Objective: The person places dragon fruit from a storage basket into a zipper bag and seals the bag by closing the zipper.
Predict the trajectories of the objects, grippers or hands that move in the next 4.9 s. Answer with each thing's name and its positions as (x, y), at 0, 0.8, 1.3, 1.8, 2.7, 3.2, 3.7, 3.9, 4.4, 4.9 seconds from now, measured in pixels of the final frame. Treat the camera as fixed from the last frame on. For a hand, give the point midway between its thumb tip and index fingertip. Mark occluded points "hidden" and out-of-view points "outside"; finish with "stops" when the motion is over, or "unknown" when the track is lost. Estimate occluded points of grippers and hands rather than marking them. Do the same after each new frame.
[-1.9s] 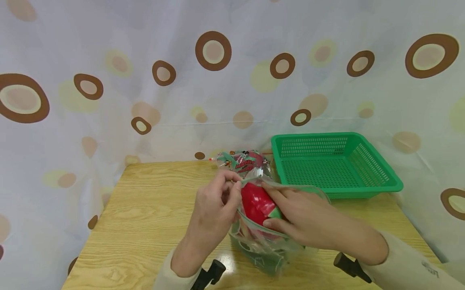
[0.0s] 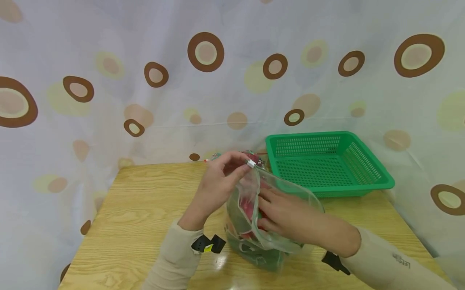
red dragon fruit: (248, 210) (260, 215) stops
clear zipper bag with green cartoon print: (263, 222) (263, 215) (259, 210) (257, 210) (258, 206) (257, 205) (261, 208) stops
left hand: (255, 165) (244, 160) (235, 160) (231, 162) (219, 163) (210, 167) (214, 176) (219, 182) (224, 184) (226, 182)
right hand: (257, 209) (299, 251) (299, 223) (303, 223) (327, 190) (340, 176) (333, 165) (332, 163) (330, 158) (315, 160)

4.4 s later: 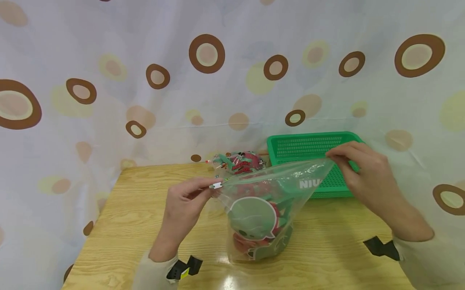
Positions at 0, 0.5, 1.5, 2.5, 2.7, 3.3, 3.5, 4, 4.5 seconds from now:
right hand: (331, 158) (316, 160) (235, 203) (231, 198) (233, 199) (236, 197) (238, 197) (242, 191) (255, 188)

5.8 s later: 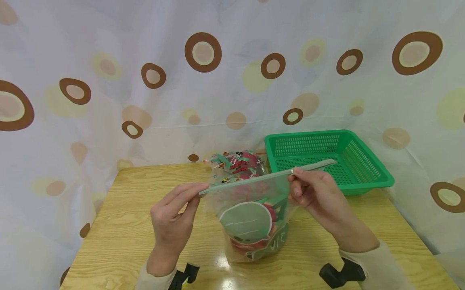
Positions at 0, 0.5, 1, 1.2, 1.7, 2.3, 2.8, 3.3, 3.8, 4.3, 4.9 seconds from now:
red dragon fruit: (266, 216) (266, 216) (266, 216) (266, 216) (266, 216) (259, 217) (259, 217) (249, 223) (227, 223) (193, 214) (181, 193)
clear zipper bag with green cartoon print: (256, 213) (257, 213) (258, 212) (257, 212) (257, 214) (259, 220) (260, 220) (251, 222) (225, 222) (193, 209) (182, 198)
left hand: (210, 186) (208, 186) (207, 185) (207, 185) (207, 187) (223, 205) (252, 232) (249, 237) (227, 244) (192, 230) (171, 206)
right hand: (296, 176) (317, 171) (329, 172) (329, 176) (290, 213) (271, 222) (267, 223) (266, 227) (251, 229) (236, 232) (220, 231)

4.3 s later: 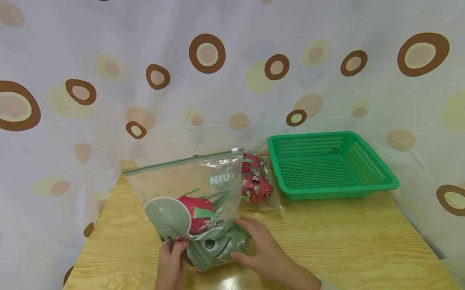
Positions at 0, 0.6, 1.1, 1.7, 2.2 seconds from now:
red dragon fruit: (196, 214) (184, 194) (175, 189) stops
clear zipper bag with green cartoon print: (196, 209) (185, 199) (179, 196) stops
left hand: (195, 231) (174, 206) (170, 200) (169, 195) (172, 195)
right hand: (238, 233) (223, 232) (213, 228) (210, 223) (211, 221)

